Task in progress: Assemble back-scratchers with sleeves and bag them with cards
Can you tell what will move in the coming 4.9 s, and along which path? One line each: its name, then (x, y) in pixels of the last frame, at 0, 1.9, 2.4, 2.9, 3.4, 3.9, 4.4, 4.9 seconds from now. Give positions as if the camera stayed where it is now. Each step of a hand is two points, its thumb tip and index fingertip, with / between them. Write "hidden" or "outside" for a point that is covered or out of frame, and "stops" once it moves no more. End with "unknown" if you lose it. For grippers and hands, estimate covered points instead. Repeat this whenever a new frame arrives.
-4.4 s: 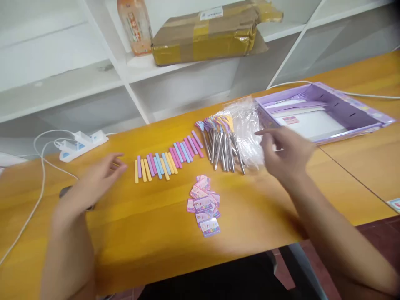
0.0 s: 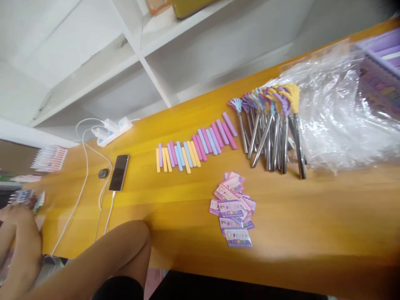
yellow handle sleeve: (157, 160) (157, 160) (158, 159) (157, 155) (156, 153) (156, 153) (205, 186) (198, 180)
telescopic back-scratcher with yellow claw: (298, 137) (298, 137) (298, 137) (295, 138) (320, 121) (395, 106) (270, 173) (253, 173)

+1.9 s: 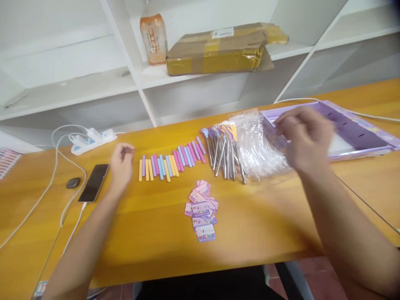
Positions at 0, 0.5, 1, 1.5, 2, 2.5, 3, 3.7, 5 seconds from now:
yellow handle sleeve: (140, 171) (141, 171) (140, 166) (140, 165) (140, 165) (183, 192) (178, 188) (179, 190) (180, 193)
telescopic back-scratcher with yellow claw: (239, 157) (239, 157) (238, 157) (247, 148) (269, 143) (223, 175) (215, 177) (216, 179) (214, 181)
left hand: (128, 153)/(130, 151) (139, 165)/(136, 161) (142, 166)/(137, 162) (142, 166)/(137, 158) (141, 165)/(140, 163) (176, 193)/(181, 188) (173, 191)/(181, 184) (175, 192)/(182, 186) (179, 196)/(185, 189)

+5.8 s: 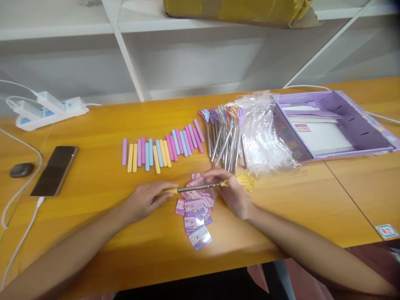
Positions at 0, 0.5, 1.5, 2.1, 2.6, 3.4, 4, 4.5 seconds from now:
yellow handle sleeve: (171, 191) (171, 192) (160, 190) (160, 190) (161, 189) (161, 189) (146, 173) (110, 180)
telescopic back-scratcher with yellow claw: (209, 186) (205, 187) (187, 181) (185, 182) (184, 180) (186, 181) (192, 166) (215, 169)
left hand: (171, 196)/(177, 186) (173, 196)/(176, 194) (168, 191)/(158, 200) (168, 190)/(157, 201) (169, 190)/(164, 196) (166, 193)/(163, 190) (139, 179)/(145, 174) (102, 185)/(107, 181)
right hand: (228, 175)/(202, 178) (219, 174)/(212, 194) (192, 167)/(189, 181) (191, 166)/(185, 181) (186, 166)/(187, 183) (208, 178)/(195, 179) (235, 163)/(232, 169) (315, 156)/(314, 162)

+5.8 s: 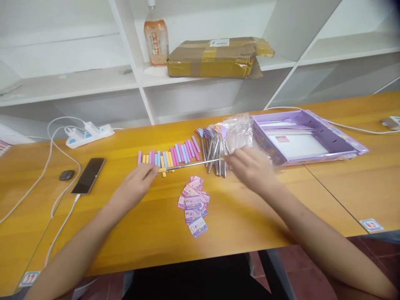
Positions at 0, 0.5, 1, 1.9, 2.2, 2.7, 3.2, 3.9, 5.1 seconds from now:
yellow handle sleeve: (161, 170) (174, 175) (173, 178) (125, 176) (126, 185) (124, 183) (160, 182) (172, 188) (145, 177)
telescopic back-scratcher with yellow claw: (197, 164) (189, 172) (190, 174) (203, 165) (206, 172) (207, 174) (196, 173) (186, 185) (190, 172)
left hand: (151, 174)/(157, 174) (170, 179)/(171, 177) (172, 180)/(170, 179) (123, 178)/(119, 181) (125, 187)/(121, 188) (120, 187)/(122, 184) (159, 185)/(160, 182) (170, 192)/(173, 188) (142, 180)/(142, 181)
right hand: (227, 158)/(226, 160) (200, 169)/(200, 175) (202, 171)/(202, 176) (272, 153)/(274, 159) (279, 159)/(282, 162) (283, 164)/(284, 167) (227, 168)/(225, 169) (196, 183)/(199, 187) (228, 166)/(228, 172)

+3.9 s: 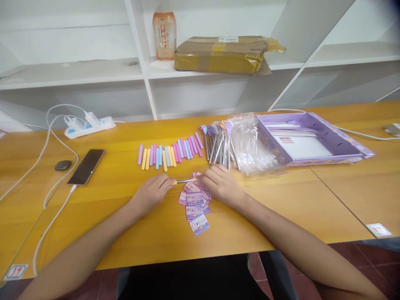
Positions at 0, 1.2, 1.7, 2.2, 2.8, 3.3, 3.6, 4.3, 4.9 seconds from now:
yellow handle sleeve: (174, 182) (146, 170) (124, 176) (126, 176) (163, 173) (164, 178) (163, 179) (165, 179) (166, 181)
telescopic back-scratcher with yellow claw: (189, 180) (194, 166) (211, 170) (213, 169) (200, 160) (184, 173) (183, 174) (185, 173) (187, 174)
left hand: (171, 186)/(174, 183) (143, 172)/(143, 173) (122, 180)/(121, 180) (125, 179)/(125, 178) (162, 175)/(162, 175) (165, 181)/(164, 179) (164, 181)/(164, 179) (164, 182)/(166, 178) (166, 184)/(168, 179)
right hand: (199, 178)/(201, 182) (234, 161)/(233, 167) (288, 163)/(292, 167) (288, 161)/(291, 165) (232, 149)/(231, 154) (209, 172)/(206, 169) (239, 144)/(234, 145) (247, 142)/(261, 139) (259, 139)/(260, 137)

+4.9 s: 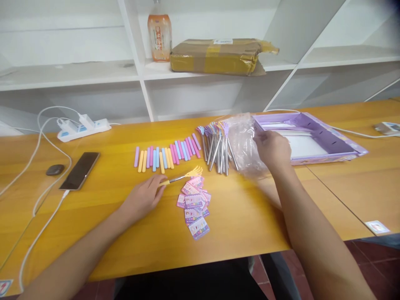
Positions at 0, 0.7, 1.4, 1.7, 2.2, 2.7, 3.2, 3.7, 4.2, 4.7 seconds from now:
yellow handle sleeve: (164, 183) (166, 181) (175, 195) (190, 182) hidden hidden hidden hidden (185, 183) (181, 184)
telescopic back-scratcher with yellow claw: (185, 176) (180, 161) (195, 175) (222, 157) (186, 179) (185, 180) (185, 179) (180, 186) (150, 173) (149, 173)
clear plastic bag: hidden (259, 101) (175, 195) (161, 172) (136, 171) (146, 178) (146, 177) (150, 180) (137, 169) (137, 170)
left hand: (163, 187)/(166, 181) (168, 185)/(172, 183) (181, 209)/(182, 212) (173, 198)/(175, 198) (135, 171)/(137, 177) (148, 175)/(150, 178) (146, 174)/(149, 177) (163, 185)/(161, 180) (145, 172)/(147, 172) (145, 172)/(155, 170)
right hand: (256, 139)/(257, 137) (243, 143)/(240, 144) (183, 191)/(181, 188) (205, 168)/(201, 171) (196, 183)/(191, 179) (194, 183)/(191, 180) (194, 183)/(191, 180) (189, 191)/(187, 186) (189, 188)/(192, 189) (187, 191)/(192, 192)

